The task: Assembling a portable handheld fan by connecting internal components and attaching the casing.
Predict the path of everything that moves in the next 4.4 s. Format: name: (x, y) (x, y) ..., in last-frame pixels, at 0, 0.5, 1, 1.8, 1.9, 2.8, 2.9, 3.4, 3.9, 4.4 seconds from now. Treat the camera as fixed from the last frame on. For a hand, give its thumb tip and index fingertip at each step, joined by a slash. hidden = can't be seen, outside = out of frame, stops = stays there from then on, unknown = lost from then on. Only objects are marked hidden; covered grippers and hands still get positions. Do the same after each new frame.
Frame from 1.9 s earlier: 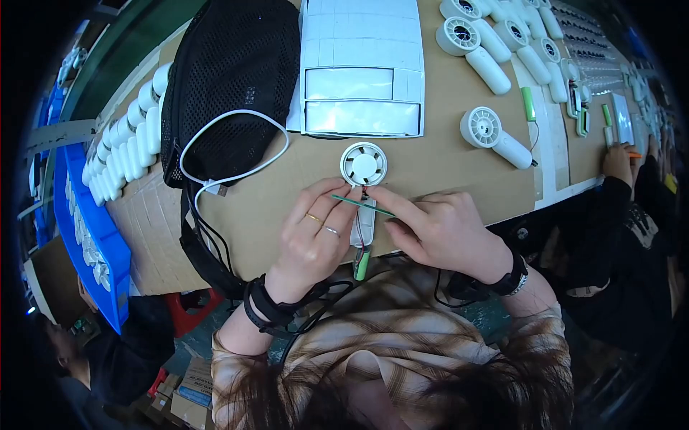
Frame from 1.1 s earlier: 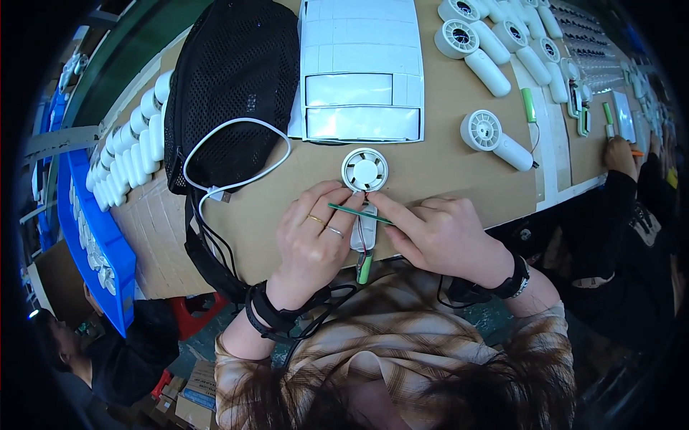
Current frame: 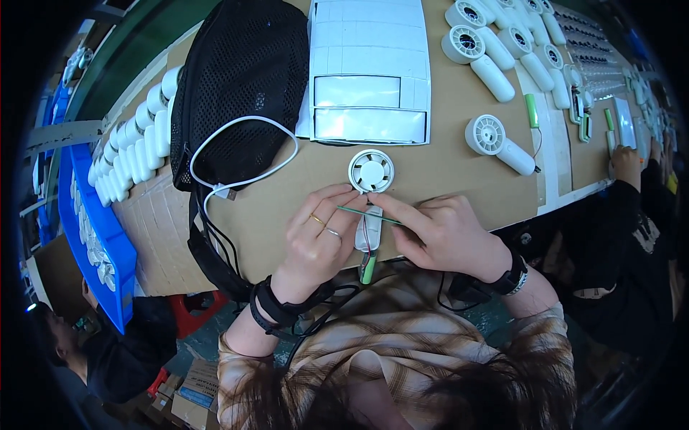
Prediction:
white handheld fan body: (370, 197) (370, 197) (373, 198) (377, 199) (376, 198) (377, 198) (376, 198) (389, 200) (377, 210) (382, 216)
green cylindrical battery: (368, 269) (368, 269) (368, 269) (368, 269) (368, 269) (368, 269) (368, 269) (380, 283) (412, 258) (441, 249)
thin green stick tool: (370, 215) (375, 215) (379, 209) (491, 197) (497, 202) (451, 186) (450, 168) stops
left hand: (351, 213)/(367, 197) (351, 212)/(365, 196) (354, 210)/(367, 197) (364, 212)/(365, 197) (361, 217)/(357, 199) (354, 241)/(358, 220) (352, 239)/(358, 221) (374, 252)/(384, 241) (364, 215)/(388, 185) (375, 233)/(384, 208)
right hand: (406, 228)/(378, 197) (405, 223)/(379, 196) (401, 236)/(383, 198) (471, 192)/(441, 174) (474, 194)/(447, 173) (462, 179)/(443, 164) (454, 198)/(442, 180) (388, 269)/(401, 211) (394, 250)/(394, 208) (434, 243)/(432, 220)

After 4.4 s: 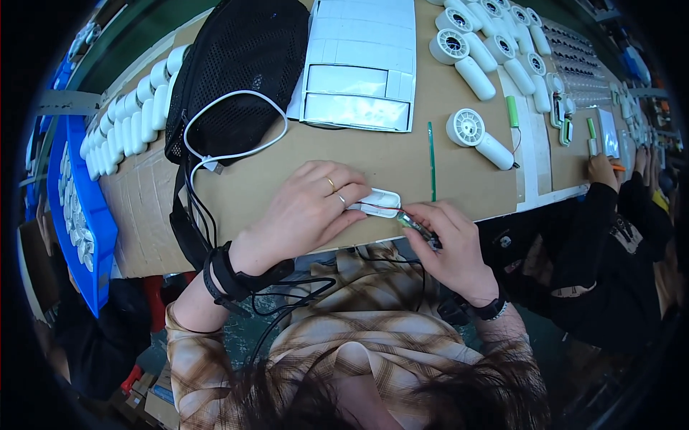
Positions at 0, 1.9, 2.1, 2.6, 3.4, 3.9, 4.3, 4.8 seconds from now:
white handheld fan body: (363, 199) (367, 195) (367, 195) (365, 190) (367, 190) stops
green cylindrical battery: (420, 229) (414, 218) (403, 225) (374, 219) (382, 211) (394, 207) (379, 207) (378, 199)
left hand: (355, 216)/(365, 191) (354, 208)/(362, 198) (353, 207)/(361, 198) (344, 212)/(362, 198) (344, 204)/(364, 187) stops
right hand: (414, 231)/(412, 207) (406, 225)/(402, 207) (400, 233)/(397, 216) (375, 229)/(373, 211) (380, 223)/(380, 201) (395, 216)/(396, 198) (383, 216)/(383, 199) (381, 208)/(381, 195)

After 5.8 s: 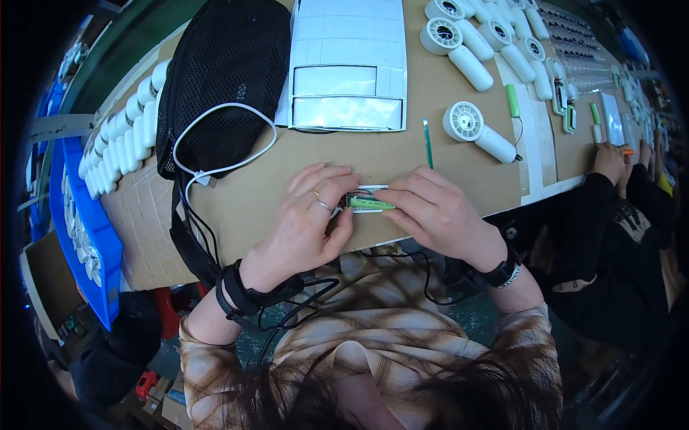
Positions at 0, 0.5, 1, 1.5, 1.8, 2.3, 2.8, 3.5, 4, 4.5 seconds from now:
white sheet of adhesive pads: (349, 58) (349, 58) (349, 58) (349, 58) (349, 58) (349, 58) (349, 58) (341, 43) (351, 64) (353, 73)
small adhesive foam pad: hidden hidden hidden hidden hidden hidden hidden (384, 103) (384, 122) (411, 183)
left hand: (344, 209)/(356, 185) (343, 209)/(353, 190) (354, 210)/(357, 192) (348, 220)/(360, 199) (345, 220)/(363, 201) (359, 220)/(366, 202) (353, 220)/(366, 202) (355, 216)/(365, 200) stops

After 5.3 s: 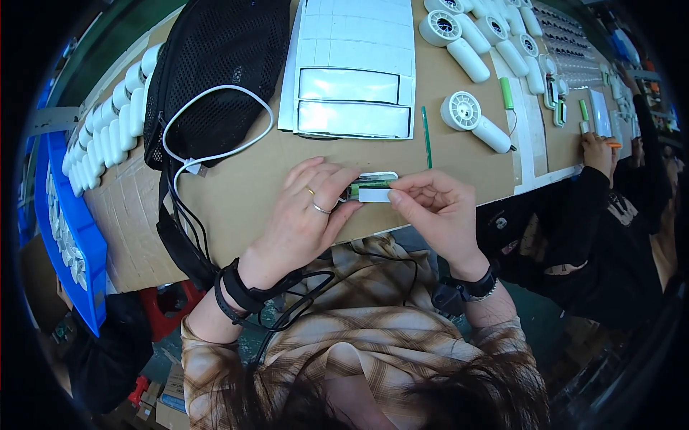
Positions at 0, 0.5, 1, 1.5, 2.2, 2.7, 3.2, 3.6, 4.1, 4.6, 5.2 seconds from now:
white handheld fan body: (361, 183) (360, 182) (356, 183) (353, 184) (355, 182) (354, 186) (353, 185) (352, 186) (355, 185) (347, 185) (346, 179)
green cylindrical battery: (369, 186) (356, 192) (355, 190) (354, 188) (354, 186) (355, 189) (355, 190) (356, 192) (356, 192) hidden hidden
small adhesive foam pad: (375, 195) (373, 193) (372, 189) (371, 188) (376, 186) (373, 187) (374, 188) (375, 188) (375, 189) (375, 186) (366, 179)
right hand: (396, 197)/(394, 184) (391, 193)/(390, 183) (392, 187)/(392, 182) (393, 185)/(391, 175) (396, 199)/(391, 185) (381, 199)/(377, 174) (380, 197)/(375, 175) (380, 198)/(375, 179) (381, 200)/(377, 180) (377, 194)/(375, 177) (377, 188)/(381, 175)

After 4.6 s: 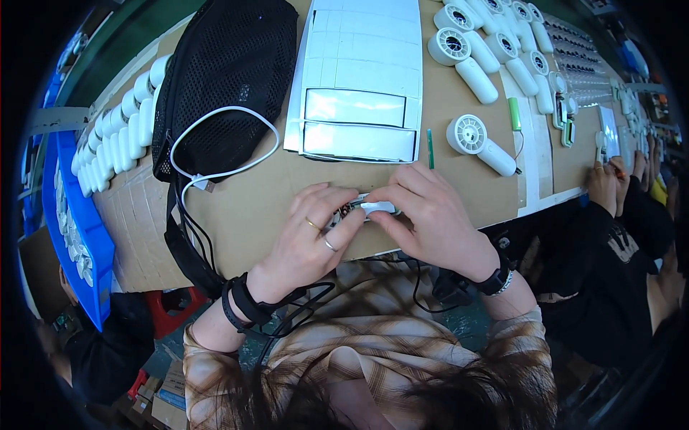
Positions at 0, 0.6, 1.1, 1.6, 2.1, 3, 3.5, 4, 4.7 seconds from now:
white handheld fan body: (351, 205) (350, 200) (356, 203) (351, 204) (350, 211) (363, 213) (587, 150) (572, 127) (579, 132)
green cylindrical battery: hidden hidden (395, 203) (365, 208) (366, 233) (379, 232) (586, 169) (582, 157) (577, 141)
small adhesive foam pad: (378, 207) (370, 200) (379, 205) (384, 209) (388, 249) (400, 249) (586, 171) (583, 157) (578, 140)
left hand: (351, 226)/(361, 207) (349, 220)/(369, 200) (351, 221)/(362, 197) (294, 231)/(266, 191) (350, 236)/(335, 167) (353, 246)/(338, 168) (327, 241)/(328, 192) (327, 248)/(336, 209) (349, 252)/(361, 216)
right hand: (380, 215)/(379, 199) (380, 208)/(384, 197) (396, 211)/(394, 172) (388, 217)/(380, 186) (385, 242)/(380, 225) (383, 244)/(396, 216) (575, 162)/(594, 162) (570, 137)/(579, 136) (491, 173)/(500, 149)

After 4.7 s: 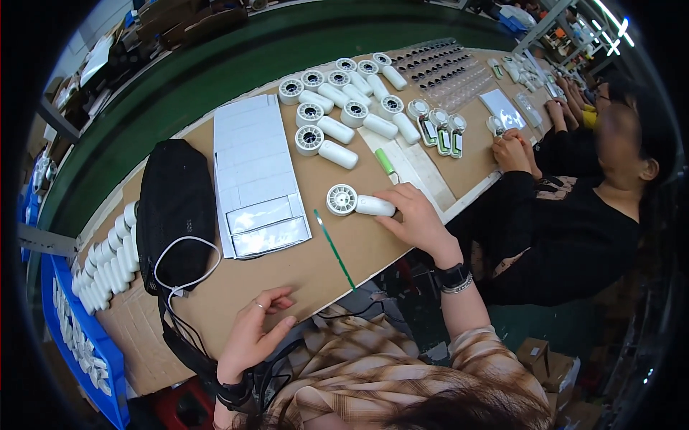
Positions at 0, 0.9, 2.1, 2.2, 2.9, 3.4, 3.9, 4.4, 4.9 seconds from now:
white handheld fan body: (358, 202) (295, 275) (207, 283) (208, 282) (220, 296) (225, 299) (229, 297) (220, 294) (217, 294)
green cylindrical battery: (384, 161) hidden hidden hidden hidden hidden hidden (309, 308) (305, 309)
left hand: (287, 321)/(286, 293) (307, 311)/(256, 245) (228, 279)/(211, 251) (228, 278)/(211, 252) (222, 289)/(228, 274) (224, 297)/(229, 276) (228, 295)/(230, 271) (222, 291)/(221, 263) (220, 291)/(219, 262)
right hand: (381, 218)/(377, 196) (333, 232)/(315, 231) (283, 290)/(275, 286) (283, 290)/(275, 287) (287, 309)/(264, 296) (294, 317)/(273, 309) (291, 327)/(284, 323) (289, 320)/(277, 307) (289, 320)/(266, 305)

